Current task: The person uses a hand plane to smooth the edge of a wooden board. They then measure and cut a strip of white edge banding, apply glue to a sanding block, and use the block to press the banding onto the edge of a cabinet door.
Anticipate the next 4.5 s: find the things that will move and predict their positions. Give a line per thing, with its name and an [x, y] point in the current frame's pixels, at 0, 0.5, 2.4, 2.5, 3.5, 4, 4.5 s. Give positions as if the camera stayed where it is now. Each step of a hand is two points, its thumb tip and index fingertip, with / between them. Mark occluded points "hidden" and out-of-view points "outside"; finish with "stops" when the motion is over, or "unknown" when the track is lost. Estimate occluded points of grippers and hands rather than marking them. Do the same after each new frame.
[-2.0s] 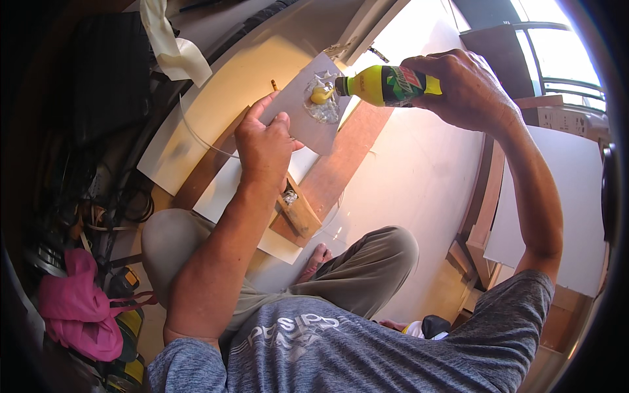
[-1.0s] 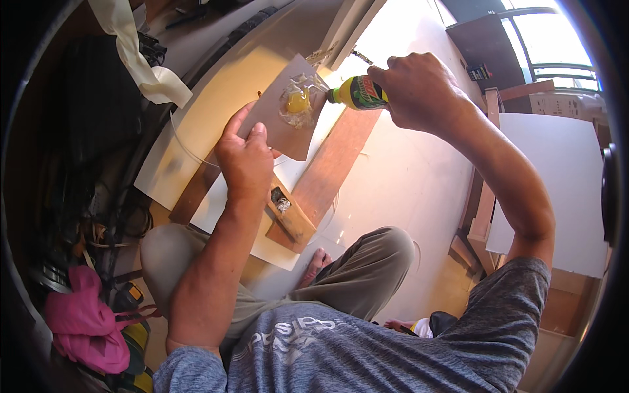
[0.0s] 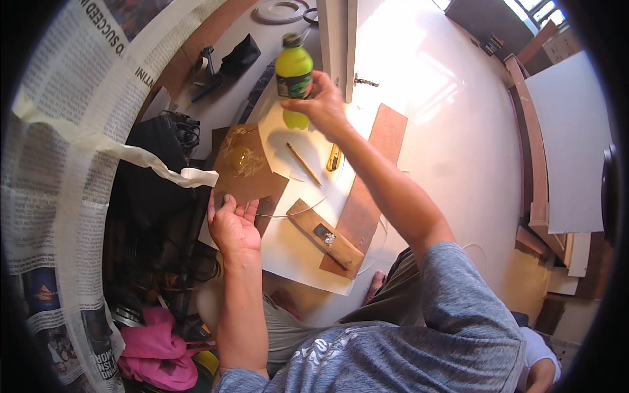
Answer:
green Mountain Dew bottle: [295, 82] [277, 104] [275, 110] [275, 110] [275, 110] [275, 110] hidden
brown scrap board with yellow glue patch: [246, 169] [238, 166] [364, 205] [374, 213] hidden hidden hidden
small white glue spreader strip: hidden hidden [399, 105] [404, 114] [502, 208] hidden hidden
left hand: [229, 194]/[219, 183] [222, 198]/[211, 187] [327, 229]/[315, 212] [334, 235]/[323, 217] unknown
right hand: [284, 104]/[300, 78] [267, 121]/[285, 100] [399, 107]/[398, 112] [402, 118]/[401, 124] [510, 215]/[512, 223] [386, 382]/[400, 367] outside

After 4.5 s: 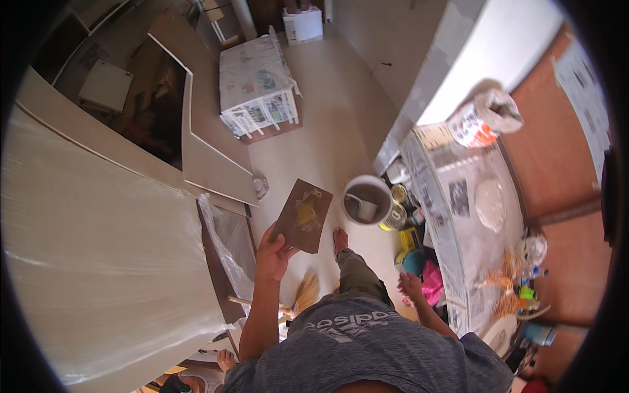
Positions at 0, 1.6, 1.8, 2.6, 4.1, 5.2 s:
brown scrap board with yellow glue patch: [304, 216] [193, 3] outside outside [85, 12] hidden
left hand: [283, 235]/[283, 220] [182, 6]/[179, 7] outside outside [91, 7]/[84, 19] unknown

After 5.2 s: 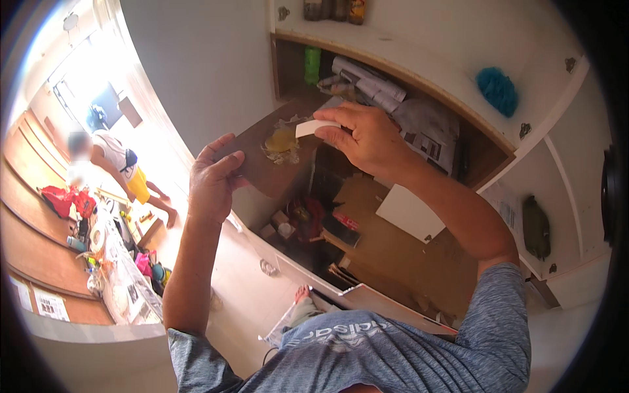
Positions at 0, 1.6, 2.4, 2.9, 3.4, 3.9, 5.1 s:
brown scrap board with yellow glue patch: [278, 147] [366, 47] stops
small white glue spreader strip: [317, 127] [390, 48] [382, 51] [384, 45] [407, 30] [402, 29] outside
left hand: [239, 154]/[235, 139] [310, 32]/[302, 28] [316, 20]/[310, 24] [316, 20]/[309, 23] [315, 21]/[310, 24] stops
right hand: [322, 136]/[319, 120] [401, 49]/[403, 50] [388, 52]/[392, 55] [391, 47]/[392, 51] [414, 25]/[412, 35] [408, 27]/[408, 38] outside

